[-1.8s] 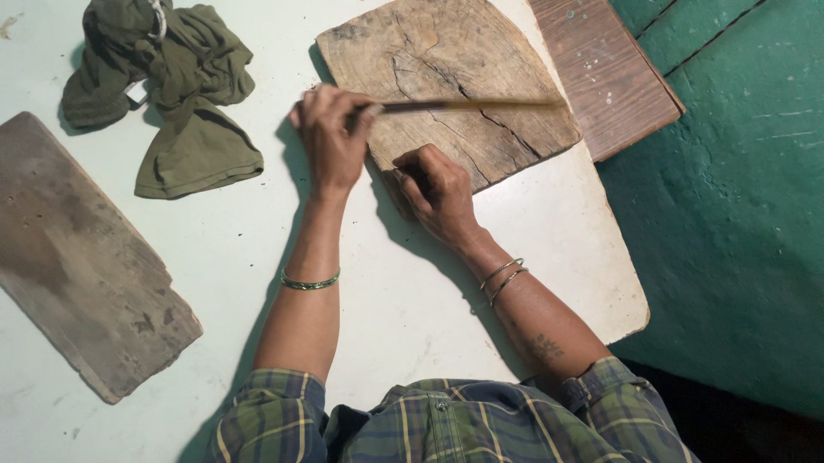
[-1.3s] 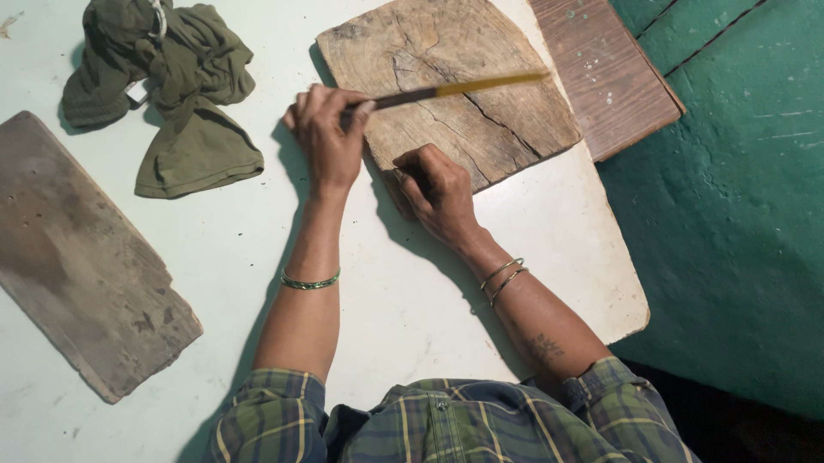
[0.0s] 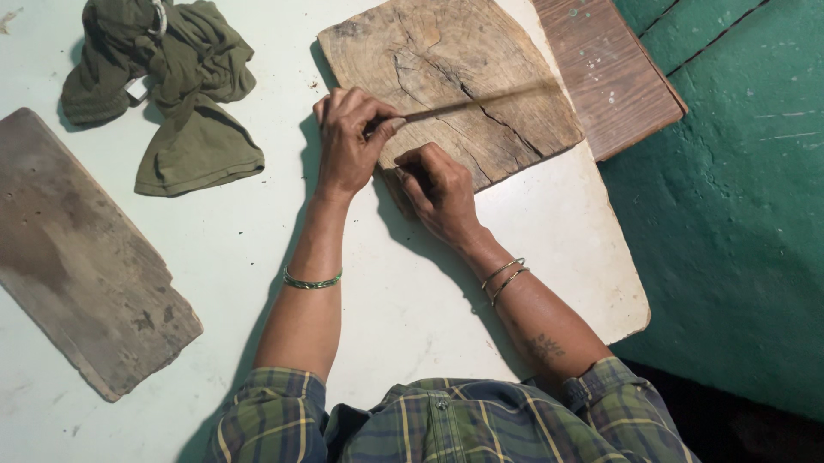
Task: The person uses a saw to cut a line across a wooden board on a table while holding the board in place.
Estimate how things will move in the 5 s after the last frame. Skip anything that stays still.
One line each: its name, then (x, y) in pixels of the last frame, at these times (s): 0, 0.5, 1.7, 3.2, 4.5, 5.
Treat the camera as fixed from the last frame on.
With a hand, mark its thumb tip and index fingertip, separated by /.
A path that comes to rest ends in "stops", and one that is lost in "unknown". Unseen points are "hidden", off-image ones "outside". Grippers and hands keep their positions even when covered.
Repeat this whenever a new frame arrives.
yellow and black hacksaw blade: (458, 107) (459, 111) (430, 75) (421, 67) (436, 79) (413, 75)
left hand: (405, 123)/(396, 120) (403, 120)/(393, 120) (368, 93)/(356, 99) (362, 90)/(352, 96) (395, 110)/(387, 108) (383, 99)/(374, 99)

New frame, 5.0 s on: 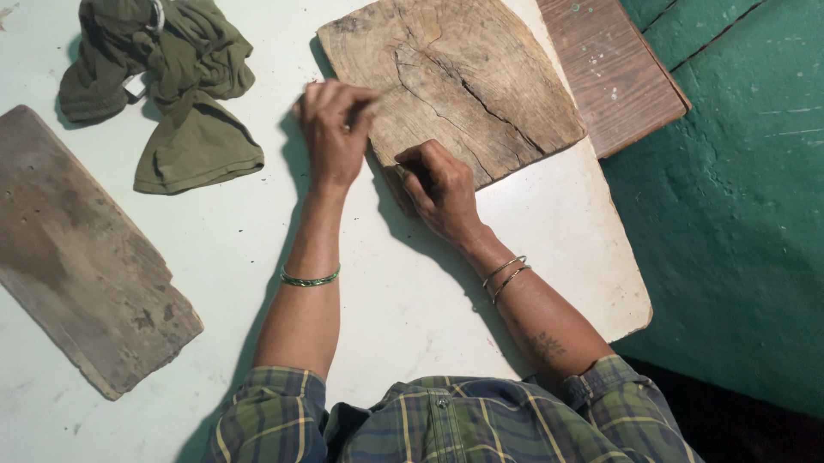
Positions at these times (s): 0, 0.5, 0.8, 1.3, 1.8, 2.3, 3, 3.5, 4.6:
yellow and black hacksaw blade: (413, 75) (422, 72) (426, 74) (408, 56) (424, 72) (409, 54) (419, 78) (455, 99) (453, 98)
left hand: (383, 99)/(374, 99) (378, 94)/(369, 98) (365, 91)/(357, 93) (357, 93)/(349, 95) (362, 92)/(355, 93) (359, 94)/(353, 93) (392, 104)/(387, 103) (405, 117)/(399, 113) (388, 101)/(381, 101)

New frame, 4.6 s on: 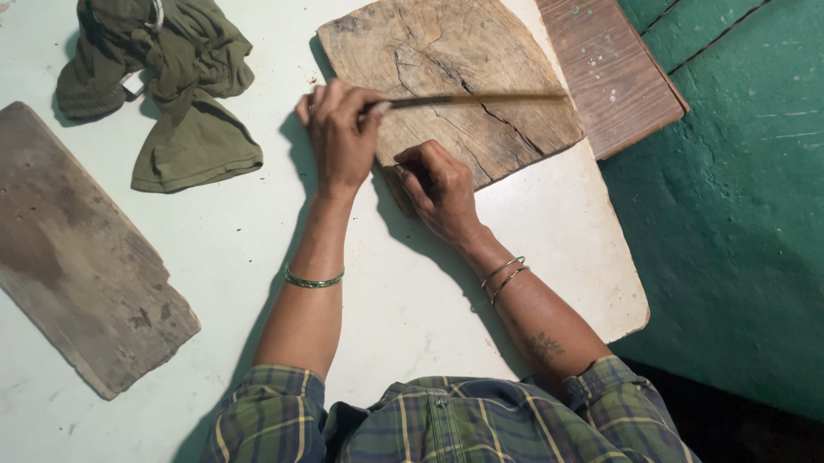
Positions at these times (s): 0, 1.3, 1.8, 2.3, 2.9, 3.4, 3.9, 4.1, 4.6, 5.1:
yellow and black hacksaw blade: (453, 99) (440, 85) (423, 77) (440, 89) (461, 114) (467, 130) (450, 100) (399, 56) (387, 46) (387, 44)
left hand: (388, 102)/(381, 102) (386, 108)/(384, 102) (390, 108)/(384, 106) (398, 116)/(391, 114) (398, 115)/(391, 114) (406, 122)/(400, 117) (388, 107)/(382, 109) (352, 100)/(346, 96) stops

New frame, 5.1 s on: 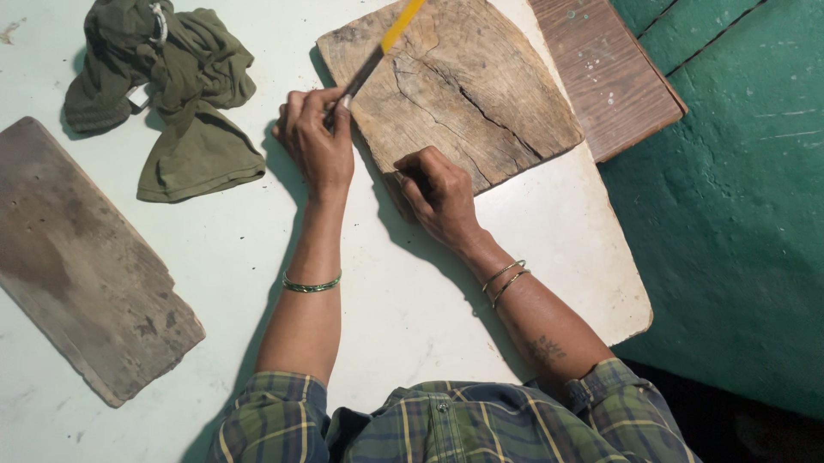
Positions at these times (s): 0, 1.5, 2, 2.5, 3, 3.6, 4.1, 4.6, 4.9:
yellow and black hacksaw blade: (384, 49) (410, 66) (388, 59) (419, 77) (397, 61) (441, 102) (433, 91) (444, 98) (386, 52)
left hand: (345, 102)/(341, 102) (360, 105)/(351, 103) (359, 107)/(354, 106) (364, 105)/(361, 104) (352, 102)/(349, 99) (383, 114)/(379, 109) (382, 112)/(381, 107) (386, 112)/(384, 112) (341, 101)/(337, 98)

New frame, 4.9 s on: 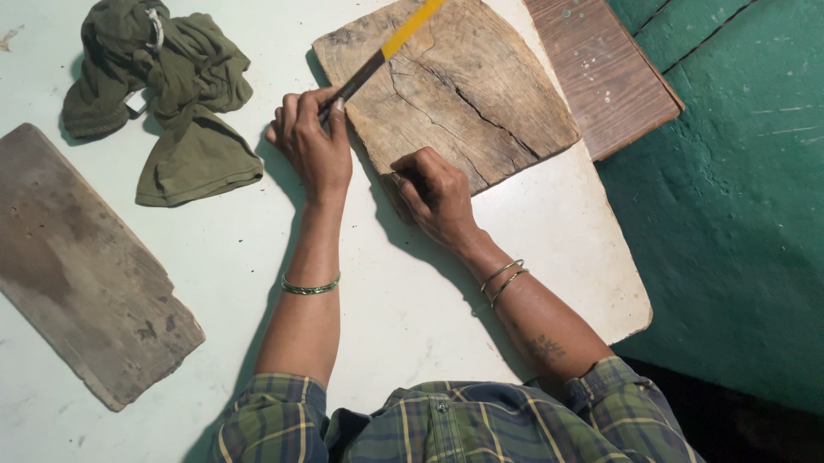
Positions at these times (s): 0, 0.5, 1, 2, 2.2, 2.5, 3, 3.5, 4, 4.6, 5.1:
yellow and black hacksaw blade: (385, 54) (389, 57) (395, 56) (403, 56) (463, 124) (386, 52) (418, 62) (398, 54) (399, 55) (410, 56) (411, 64)
left hand: (341, 103)/(336, 101) (343, 107)/(336, 101) (351, 100)/(345, 99) (355, 103)/(349, 100) (398, 120)/(391, 115) (358, 103)/(353, 100) (375, 104)/(367, 107) (357, 96)/(351, 100) (346, 98)/(340, 100) (352, 96)/(347, 96) (361, 95)/(350, 98)

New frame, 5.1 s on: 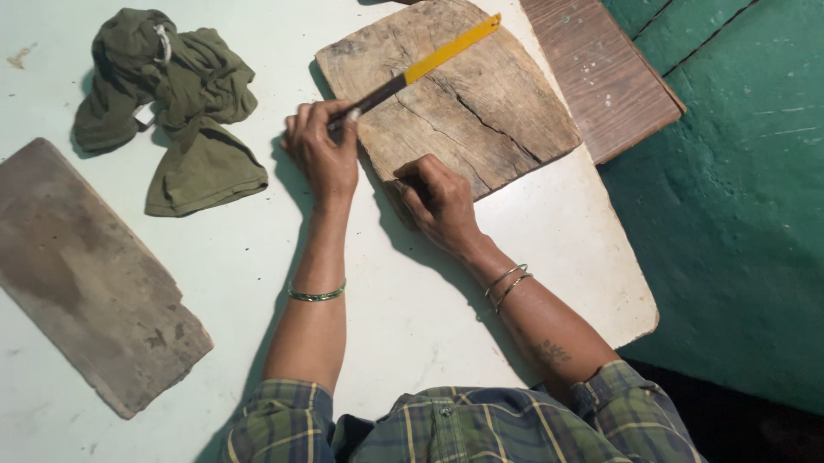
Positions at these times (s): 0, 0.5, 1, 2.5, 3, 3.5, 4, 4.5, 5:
yellow and black hacksaw blade: (406, 78) (439, 112) (370, 70) (251, 142) stops
cracked light-brown wooden board: (448, 100) (448, 100) (448, 100) (447, 114) (448, 117) (435, 110) (426, 117) (418, 150) (413, 159)
left hand: (358, 110)/(348, 113) (379, 120)/(369, 116) (334, 105)/(332, 104) (344, 117)/(319, 94) (366, 117)/(317, 85) (355, 115)/(321, 90) (354, 149)/(307, 121) (410, 303)/(349, 259) (416, 295)/(396, 266)
right hand: (404, 185)/(404, 176) (404, 186)/(403, 175) (407, 189)/(409, 182) (429, 230)/(425, 218) (483, 221)/(544, 181) (495, 192)/(543, 157) (508, 183)/(524, 156) (554, 135)/(562, 120) (562, 120)/(554, 119)

